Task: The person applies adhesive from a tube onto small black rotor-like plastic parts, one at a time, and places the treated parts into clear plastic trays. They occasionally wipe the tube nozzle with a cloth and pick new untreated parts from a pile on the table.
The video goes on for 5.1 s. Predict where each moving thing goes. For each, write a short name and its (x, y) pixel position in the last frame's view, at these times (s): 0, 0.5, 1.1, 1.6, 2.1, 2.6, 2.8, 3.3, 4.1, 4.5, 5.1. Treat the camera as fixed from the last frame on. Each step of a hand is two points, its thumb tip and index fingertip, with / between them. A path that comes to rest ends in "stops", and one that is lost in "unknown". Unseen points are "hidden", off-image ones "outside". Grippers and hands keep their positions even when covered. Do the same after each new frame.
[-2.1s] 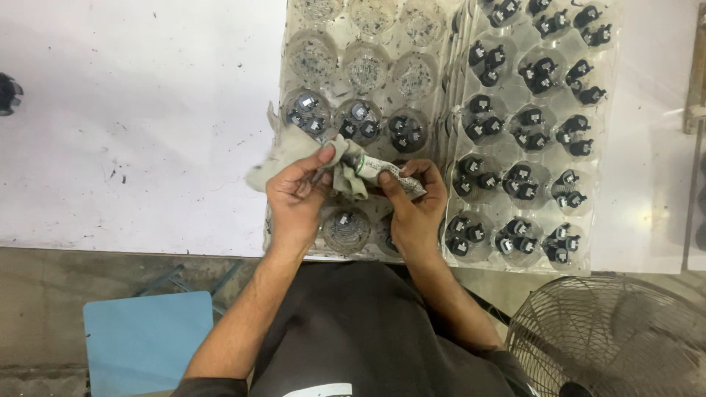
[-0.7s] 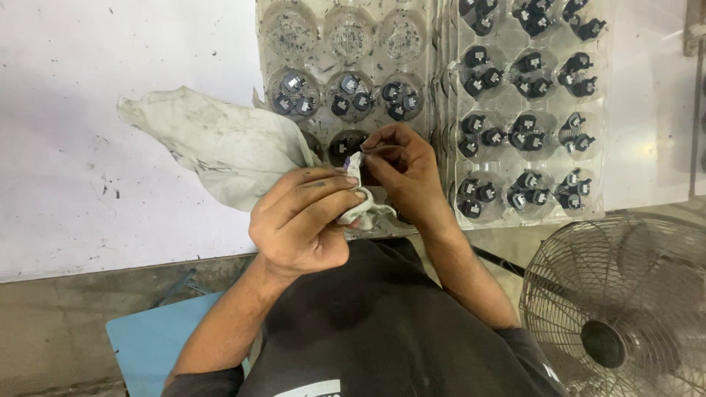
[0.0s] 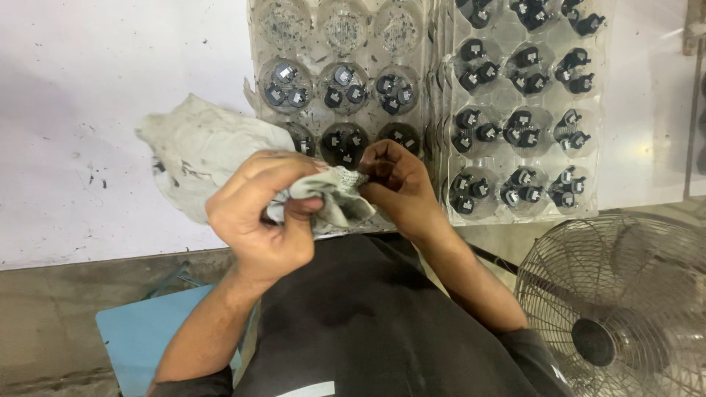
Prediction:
white adhesive tube with green band: (344, 180) (377, 178) (425, 191) (454, 179) (449, 173) (448, 166) (448, 168) (455, 173) (448, 198) (440, 190) (438, 198)
stained pale grey cloth: (237, 160) (319, 178) (369, 173) (393, 173) (386, 164) (386, 158) (392, 159) (394, 170) (387, 171) (409, 179) (406, 172)
left hand: (306, 181)/(307, 169) (355, 180)/(352, 173) (369, 160)/(368, 137) (389, 150)/(389, 131) (380, 160)/(388, 125) (384, 157)/(391, 124) (387, 155)/(396, 125) (390, 158)/(398, 136) (378, 146)/(389, 132) (406, 160)/(406, 143) (408, 161)/(407, 138)
right hand: (362, 189)/(363, 162) (374, 188)/(375, 162) (465, 228)/(472, 203) (490, 221)/(500, 220) (478, 212)/(499, 204) (463, 200)/(484, 195) (465, 208)/(483, 205) (465, 217)/(516, 213) (490, 237)/(491, 188) (445, 217)/(438, 223) (459, 221)/(435, 223)

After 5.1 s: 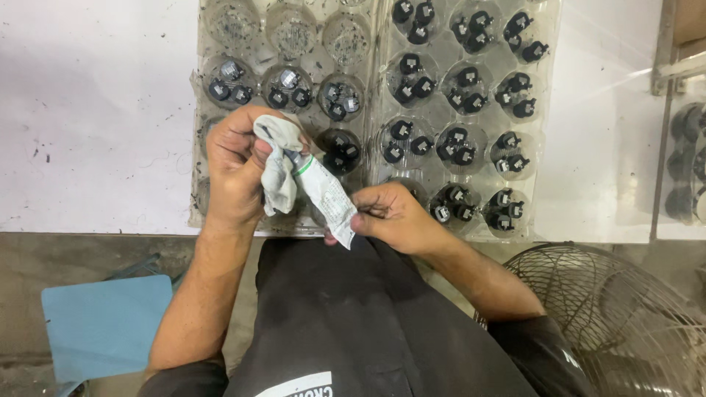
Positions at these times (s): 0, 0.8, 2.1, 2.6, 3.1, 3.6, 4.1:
white adhesive tube with green band: (324, 195) (335, 186) (326, 188) (330, 195) (328, 191) (305, 199) (307, 223)
stained pale grey cloth: (278, 161) (292, 156) (272, 158) (279, 161) (283, 163) (247, 153) (268, 159)
left hand: (268, 147)/(289, 130) (281, 141)/(300, 134) (258, 146)/(278, 141) (267, 147)/(287, 142) (270, 148)/(286, 141) (233, 133)/(261, 127) (276, 140)/(287, 129)
right hand: (353, 223)/(336, 224) (349, 213)/(339, 215) (355, 206)/(341, 220) (352, 206)/(340, 219) (339, 226)/(335, 226) (360, 260)/(341, 197) (338, 294)/(339, 273)

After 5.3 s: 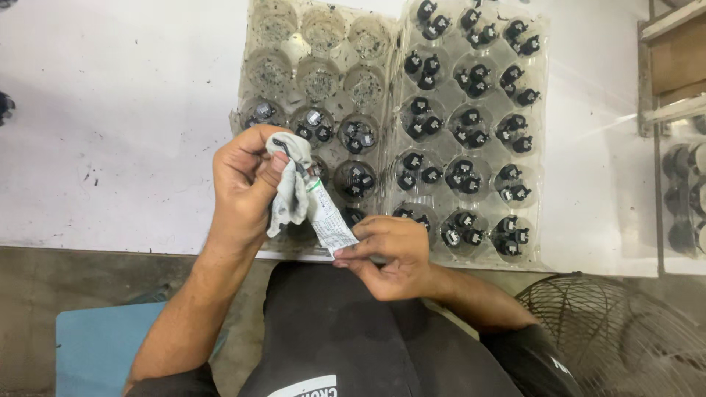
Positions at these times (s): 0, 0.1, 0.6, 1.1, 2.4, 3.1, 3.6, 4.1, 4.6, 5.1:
white adhesive tube with green band: (328, 218) (334, 221) (343, 230) (350, 219) (338, 229) (305, 207) (278, 201) (272, 193) (344, 206) (414, 218)
stained pale grey cloth: (290, 180) (300, 187) (314, 189) (319, 194) (297, 202) (220, 169) (242, 209) (203, 197) (127, 126) (192, 148)
left hand: (286, 154)/(295, 145) (297, 161)/(301, 150) (317, 156)/(326, 154) (325, 164)/(327, 155) (287, 176)/(295, 167) (263, 197)/(256, 191) (224, 193)/(225, 181) (175, 183)/(175, 173) (97, 110)/(96, 107) (311, 136)/(308, 123)
right hand: (342, 259)/(344, 252) (342, 257)/(347, 254) (345, 276)/(344, 266) (347, 256)/(352, 249) (349, 274)/(357, 244) (319, 222)/(321, 202) (290, 212)/(293, 196) (282, 201)/(286, 181) (359, 212)/(352, 197) (425, 226)/(423, 209)

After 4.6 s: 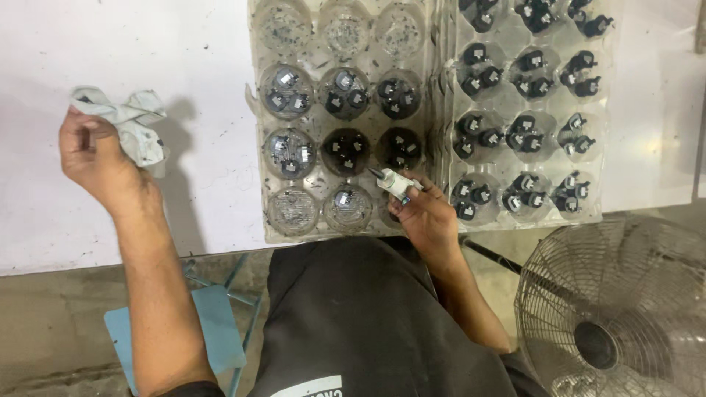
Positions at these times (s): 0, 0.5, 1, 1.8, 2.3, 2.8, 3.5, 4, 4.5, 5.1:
white adhesive tube with green band: (397, 184) (473, 187) (508, 188) (551, 211) (555, 215) (547, 214) (570, 217) (549, 218) (546, 219) (533, 214)
stained pale grey cloth: (130, 124) (209, 137) stops
small black rotor-like plastic part: (398, 140) (398, 140) (399, 138) (472, 175) (499, 206) (489, 207) (473, 188) (480, 194) (478, 193) (469, 195)
left hand: (93, 113)/(88, 107) (346, 105)/(342, 90) (385, 138)/(387, 123) (473, 197)/(457, 154) (497, 227)/(492, 185) (485, 224)/(491, 189) (480, 202)/(470, 166) (488, 196)/(485, 172) (489, 198)/(484, 172) (484, 207)/(467, 168)
right hand: (416, 190)/(404, 174) (487, 196)/(481, 177) (523, 197)/(519, 180) (553, 224)/(578, 202) (564, 224)/(586, 206) (556, 225)/(584, 211) (572, 225)/(603, 218) (558, 226)/(590, 217) (551, 225)/(583, 220) (543, 224)/(570, 211)

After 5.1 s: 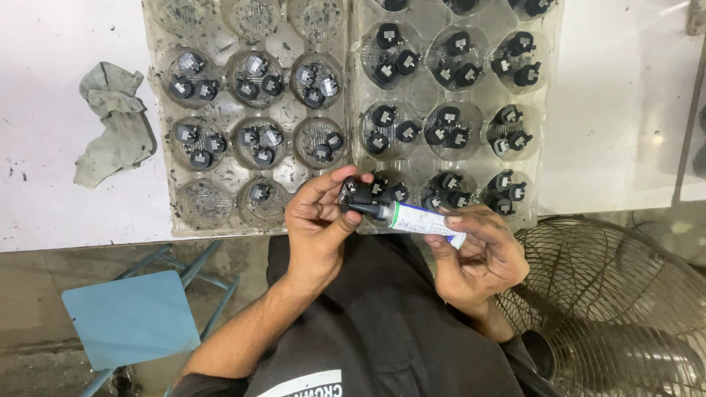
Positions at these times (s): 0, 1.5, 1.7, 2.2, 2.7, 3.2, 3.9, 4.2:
white adhesive tube with green band: (420, 221) (460, 183) (462, 177) (455, 210) (461, 228) (455, 224) stops
small black rotor-like plastic part: (356, 196) (312, 131) stops
small black rotor-like plastic part: (322, 152) (317, 151) (306, 153) (361, 194) (381, 216) (374, 222) (375, 213) (376, 207)
left hand: (360, 211)/(349, 167) (327, 154)/(307, 143) (305, 158)/(302, 141) (381, 200)/(358, 168) (383, 213)/(370, 192) (384, 217)/(362, 195) (382, 212)/(365, 190) (388, 214)/(364, 176)
right hand: (432, 231)/(456, 219) (480, 191)/(490, 172) (484, 194)/(493, 175) (467, 221)/(498, 212) (470, 238)/(504, 234) (464, 234)/(497, 234) (461, 227)/(496, 234) (461, 226)/(494, 233)

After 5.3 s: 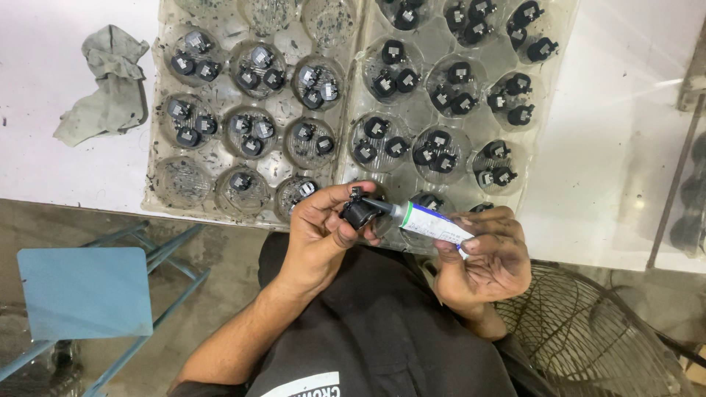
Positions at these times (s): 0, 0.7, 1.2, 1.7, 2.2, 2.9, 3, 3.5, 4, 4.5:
white adhesive tube with green band: (431, 224) (470, 202) (486, 207) (436, 203) (300, 211) (241, 212) (241, 213) (234, 215) (242, 224) (235, 224)
small black rotor-like plastic part: (360, 211) (301, 159) stops
small black rotor-like plastic part: (324, 144) (324, 144) (324, 144) (315, 128) (202, 172) (156, 166) (159, 166) (165, 168) (175, 193) (171, 198)
left hand: (349, 232)/(369, 187) (308, 168)/(289, 153) (322, 162)/(302, 142) (321, 140)/(318, 118) (228, 183)/(206, 147) (184, 181)/(167, 142) (185, 181)/(168, 143) (187, 184)/(173, 144) (179, 212)/(201, 166) (162, 215)/(205, 178)
right hand: (440, 232)/(468, 241) (483, 219)/(518, 220) (503, 221)/(531, 222) (446, 222)/(470, 217) (305, 234)/(337, 230) (248, 224)/(267, 240) (246, 224)/(265, 240) (239, 225)/(257, 244) (244, 242)/(271, 253) (238, 232)/(262, 252)

